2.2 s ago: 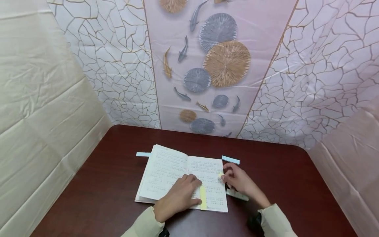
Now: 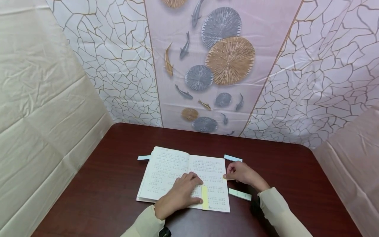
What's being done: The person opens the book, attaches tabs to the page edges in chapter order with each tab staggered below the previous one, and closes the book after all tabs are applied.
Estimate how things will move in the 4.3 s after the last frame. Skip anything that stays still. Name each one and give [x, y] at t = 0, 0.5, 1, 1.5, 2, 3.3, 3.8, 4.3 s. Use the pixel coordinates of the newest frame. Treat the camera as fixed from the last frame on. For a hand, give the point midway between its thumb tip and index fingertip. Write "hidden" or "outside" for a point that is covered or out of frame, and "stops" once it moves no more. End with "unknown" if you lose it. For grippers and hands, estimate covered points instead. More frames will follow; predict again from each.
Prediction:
yellow sticky tab pad: [205, 197] [205, 197] [205, 197] [203, 190] [201, 191] [252, 179] [252, 181] [257, 184]
left hand: [206, 192] [207, 192] [203, 192] [200, 193] [200, 193] [212, 192] [214, 193] [212, 187]
right hand: [229, 176] [229, 176] [211, 187] [210, 194] [205, 192] [251, 179] [244, 177] [225, 183]

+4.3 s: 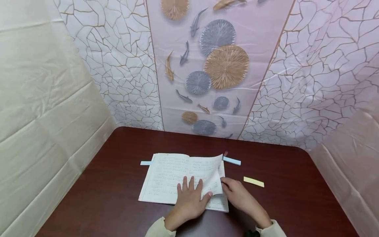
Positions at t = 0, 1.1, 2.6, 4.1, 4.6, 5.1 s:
left hand: [211, 186] [173, 177] [185, 188] [186, 187] unknown
right hand: [223, 182] [184, 180] [188, 187] [208, 165] [185, 179] [184, 182]

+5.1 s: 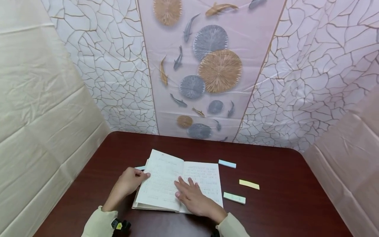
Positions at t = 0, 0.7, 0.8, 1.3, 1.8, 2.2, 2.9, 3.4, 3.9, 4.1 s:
left hand: [153, 177] [173, 180] [177, 182] [180, 183] [180, 184] unknown
right hand: [179, 186] [182, 187] [182, 188] [187, 187] [213, 173] [212, 175] [204, 169] [187, 172] [181, 178] [179, 181]

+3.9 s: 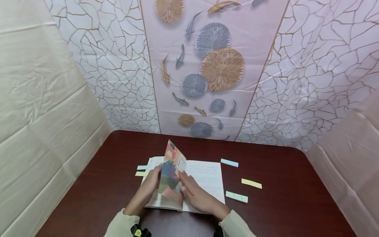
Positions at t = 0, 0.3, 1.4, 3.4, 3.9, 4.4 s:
left hand: [172, 168] [163, 172] [180, 183] [182, 184] unknown
right hand: [183, 177] [181, 180] [186, 187] unknown

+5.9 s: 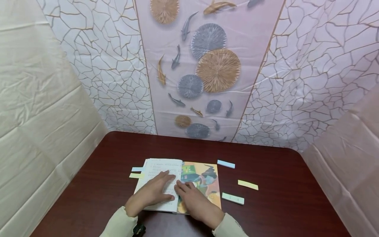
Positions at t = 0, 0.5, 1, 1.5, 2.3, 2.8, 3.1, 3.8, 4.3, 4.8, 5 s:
left hand: [179, 187] [179, 189] [180, 189] [180, 189] [176, 175] [157, 171] [149, 175] [172, 182] [178, 186] stops
right hand: [183, 192] [184, 188] [212, 173] [209, 175] [186, 177] [178, 186] [177, 189] [183, 190] [181, 190] [211, 173] [210, 174]

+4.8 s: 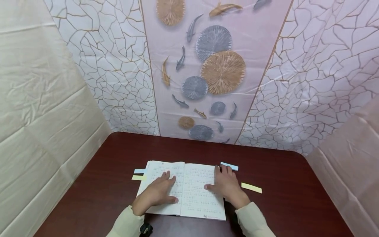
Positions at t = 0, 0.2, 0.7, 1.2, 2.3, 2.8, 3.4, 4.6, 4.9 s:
left hand: [181, 187] [180, 187] [180, 187] [180, 187] [163, 170] [152, 179] [172, 184] [182, 193] [182, 193]
right hand: [214, 175] [214, 176] [210, 177] [211, 164] [182, 189] [182, 192] [186, 191] [228, 197] [235, 201]

